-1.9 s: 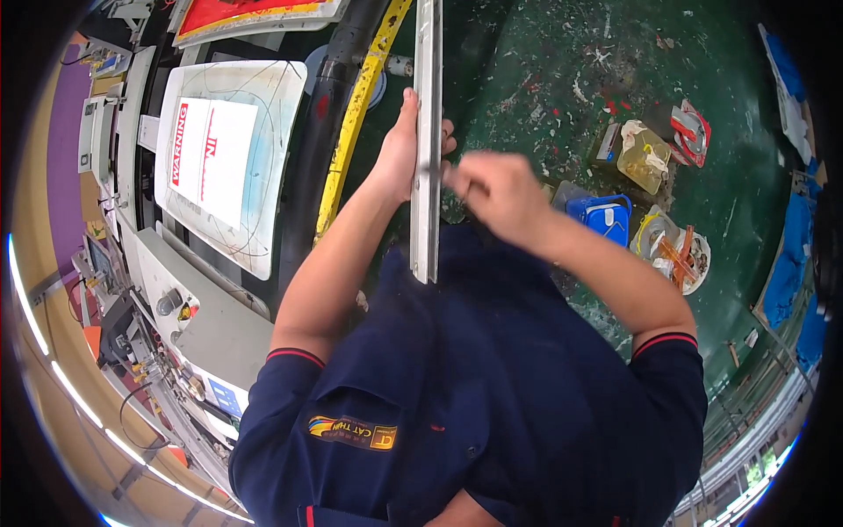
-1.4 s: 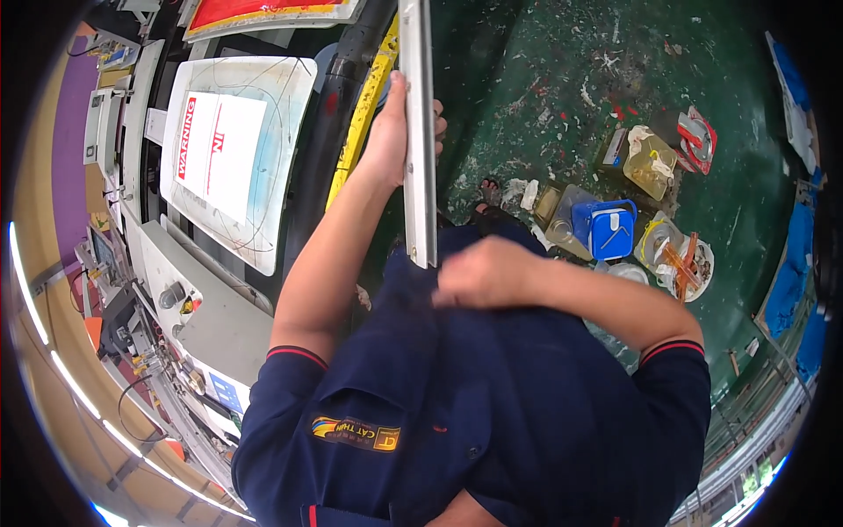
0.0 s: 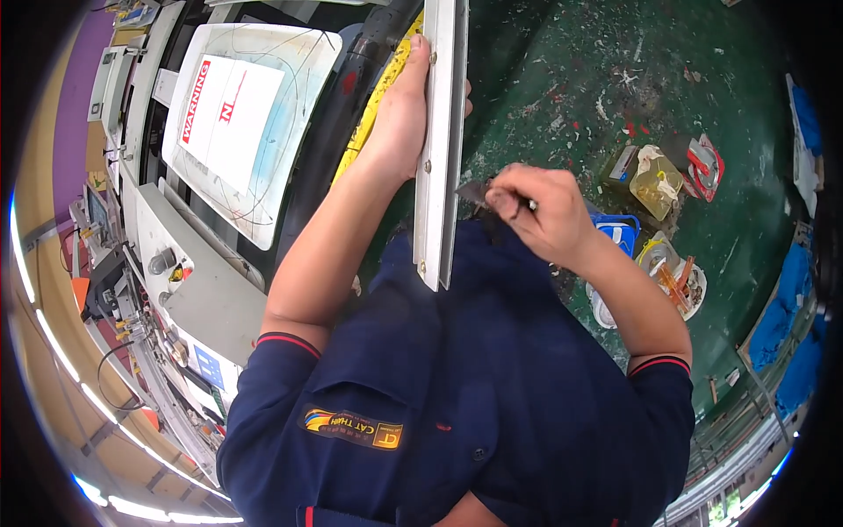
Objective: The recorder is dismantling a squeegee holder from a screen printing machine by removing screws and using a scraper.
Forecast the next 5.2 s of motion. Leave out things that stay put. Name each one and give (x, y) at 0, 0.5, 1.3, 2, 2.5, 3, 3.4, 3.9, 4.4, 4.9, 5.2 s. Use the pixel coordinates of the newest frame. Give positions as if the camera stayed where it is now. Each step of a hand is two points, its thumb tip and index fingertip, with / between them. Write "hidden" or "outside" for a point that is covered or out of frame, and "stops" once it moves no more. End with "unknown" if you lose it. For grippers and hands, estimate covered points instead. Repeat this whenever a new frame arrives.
aluminum squeegee holder: (444, 112) (442, 104) (529, 64) (619, 55) (667, 19) (514, 9) (348, 41) (327, 23) (318, 22) (305, 25) (313, 25)
small metal scraper blade: (473, 192) (470, 206) (594, 42) (666, 74) (715, 51) outside (418, 2) (377, 15) (358, 5) outside outside
left hand: (420, 34)/(456, 77) (418, 32)/(457, 76) (503, 33)/(525, 89) (600, 40)/(607, 93) (648, 4)/(628, 29) outside/(457, 34) (312, 47)/(323, 77) (295, 34)/(306, 60) (286, 34)/(300, 58) (268, 49)/(283, 63) (275, 48)/(286, 64)
right hand: (482, 226)/(494, 218) (484, 227)/(496, 226) (614, 68)/(616, 65) (683, 90)/(685, 84) (722, 67)/(723, 67) outside/(607, 5) (416, 12)/(428, 18) (379, 14)/(389, 19) (356, 5)/(365, 9) outside outside

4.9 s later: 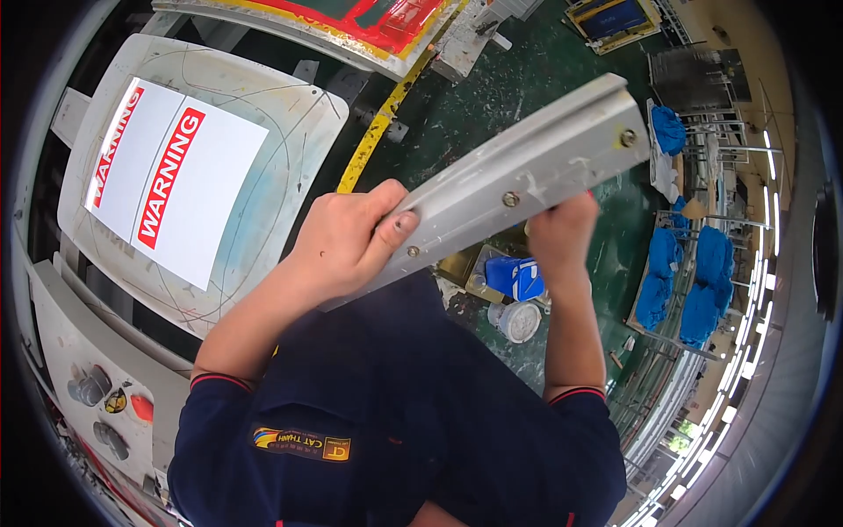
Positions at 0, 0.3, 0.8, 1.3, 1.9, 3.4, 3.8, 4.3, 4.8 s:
aluminum squeegee holder: (468, 200) (466, 199) (457, 191) (455, 193) (456, 194) (445, 195) (453, 203) (448, 208) (439, 188)
small metal scraper blade: (565, 173) (605, 168) (580, 158) (582, 151) (517, 176) (601, 156) (597, 152) (581, 155) (544, 124)
left hand: (409, 211)/(390, 217) (414, 210)/(388, 216) (406, 204)/(384, 215) (405, 202)/(383, 213) (410, 205)/(386, 215) (399, 205)/(379, 213) (408, 211)/(384, 223) (405, 206)/(377, 224) (404, 172)/(410, 204)
right hand: (544, 170)/(551, 174) (617, 175)/(613, 189) (576, 169)/(585, 186) (553, 177)/(559, 187) (533, 179)/(543, 191) (583, 166)/(582, 178) (590, 163)/(594, 183) (567, 169)/(574, 186) (562, 138)/(560, 125)

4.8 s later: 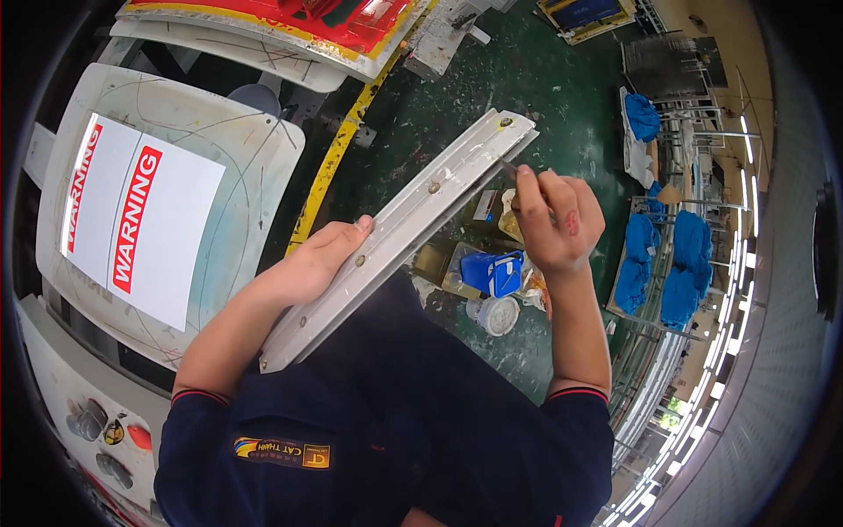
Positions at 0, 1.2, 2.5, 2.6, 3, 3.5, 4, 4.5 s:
aluminum squeegee holder: (399, 232) (387, 232) (387, 287) (387, 288) (395, 288) (395, 289) (393, 299) (381, 282)
small metal scraper blade: (510, 169) (517, 135) (460, 244) (493, 214) (479, 249) (510, 220) (489, 247) (468, 274)
left hand: (360, 221)/(371, 246) (363, 212)/(369, 247) (368, 271)/(358, 295) (368, 269)/(361, 293) (374, 272)/(364, 296) (376, 269)/(364, 293) (378, 280)/(366, 301) (392, 239)/(401, 249)
right hand: (529, 181)/(527, 172) (531, 149)/(527, 139) (496, 255)/(490, 239) (506, 246)/(501, 229) (514, 258)/(506, 245) (538, 236)/(532, 221) (576, 208)/(580, 193) (486, 262)/(481, 255)

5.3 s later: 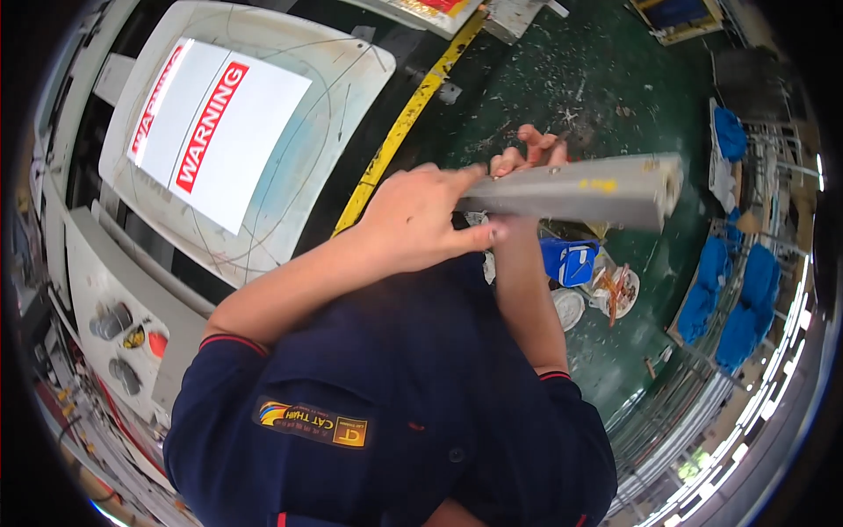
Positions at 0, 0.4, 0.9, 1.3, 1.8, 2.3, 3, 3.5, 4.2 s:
aluminum squeegee holder: (540, 194) (505, 128) (486, 123) (463, 111) (457, 105) (482, 60) outside outside outside
small metal scraper blade: (524, 164) (519, 165) (581, 6) outside outside outside outside outside outside
left hand: (493, 223)/(483, 173) (496, 154)/(484, 126) (476, 74)/(491, 87) (454, 67)/(472, 83) (443, 56)/(457, 85) (469, 12)/(479, 46) outside outside outside
right hand: (562, 150)/(539, 142) (550, 145)/(529, 134) outside/(614, 20) (543, 5)/(565, 19) (522, 2)/(550, 24) outside/(562, 6) outside outside outside

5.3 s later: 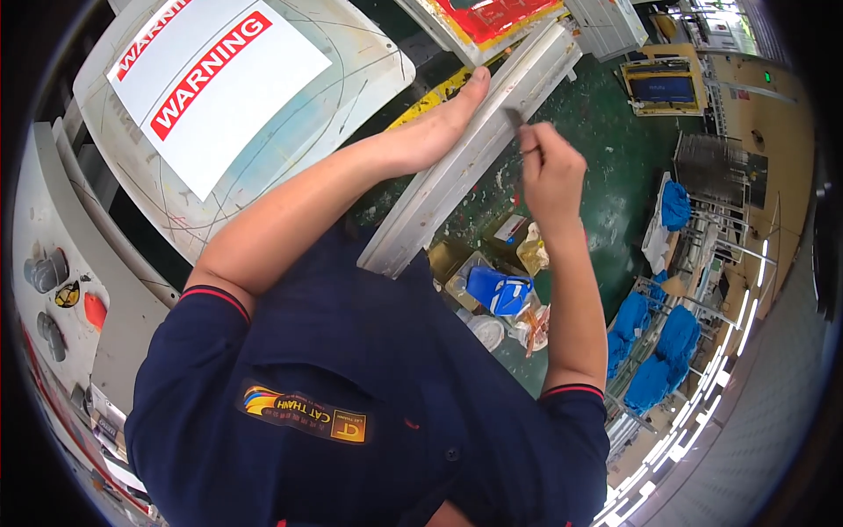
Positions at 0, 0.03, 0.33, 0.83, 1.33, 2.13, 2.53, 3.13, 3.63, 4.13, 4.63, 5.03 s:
aluminum squeegee holder: (470, 149) (469, 151) (472, 149) (474, 152) (476, 154) (480, 150) (461, 156) (475, 165) (472, 167) (460, 159) (509, 129) (491, 136)
small metal scraper blade: (515, 119) (505, 128) (502, 136) (507, 138) (517, 144) (526, 144) (441, 211) (466, 197) (466, 206) (445, 230) (483, 200) (457, 242)
left hand: (479, 71)/(485, 96) (477, 72)/(484, 100) (479, 74)/(481, 92) (483, 71)/(485, 95) (490, 79)/(490, 93) (497, 92)/(494, 109) (482, 98)/(485, 114) (503, 111)/(495, 125) (503, 114)/(497, 123) (485, 106)/(478, 121) (536, 85)/(526, 101) (523, 91)/(505, 105)
right hand: (530, 128)/(538, 143) (523, 134)/(531, 147) (514, 146)/(524, 153) (510, 160)/(519, 167) (516, 163)/(528, 173) (515, 167)/(521, 171) (462, 212)/(471, 214) (467, 223)/(477, 224) (476, 221)/(484, 223) (456, 242)/(461, 240) (495, 209)/(499, 211) (478, 244)/(486, 243)

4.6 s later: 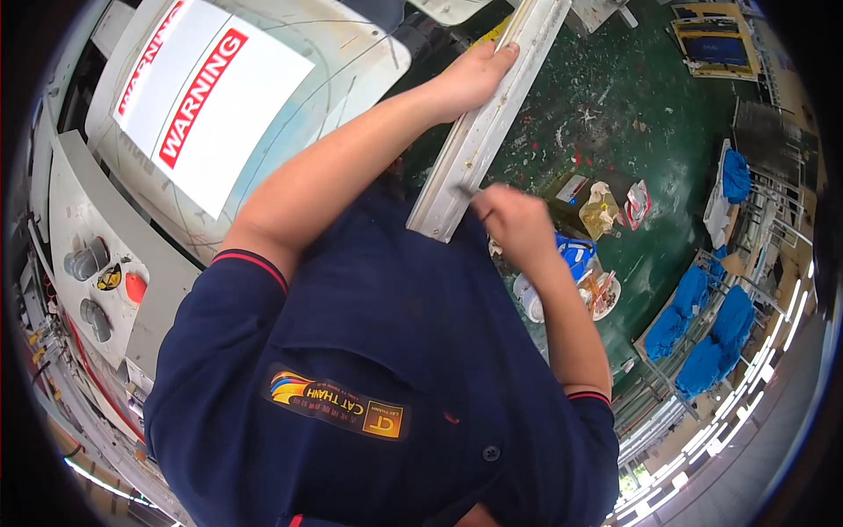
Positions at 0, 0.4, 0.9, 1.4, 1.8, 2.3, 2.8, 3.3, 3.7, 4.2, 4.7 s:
aluminum squeegee holder: (498, 103) (476, 114) (473, 117) (475, 115) (470, 109) (454, 89) (443, 105) (440, 126) (440, 135) (435, 139) (447, 142)
small metal scraper blade: (465, 192) (434, 242) (435, 245) (440, 238) (442, 228) (440, 243) (509, 215) (493, 241) (454, 284) (449, 294) (479, 270)
left hand: (519, 45)/(520, 65) (502, 56)/(494, 74) (497, 57)/(491, 76) (502, 59)/(494, 69) (485, 42)/(499, 69) (454, 30)/(472, 54) (431, 28)/(458, 53) (431, 43)/(468, 78) (432, 53)/(469, 87) (424, 60)/(461, 92) (446, 62)/(470, 94)
right hand: (479, 203)/(486, 203) (459, 243)/(470, 241) (460, 244)/(471, 243) (459, 243)/(474, 241) (462, 233)/(470, 230) (460, 247)/(468, 244) (518, 228)/(520, 225) (504, 255)/(504, 248) (465, 282)/(475, 280) (457, 293)/(468, 292) (481, 276)/(495, 278)

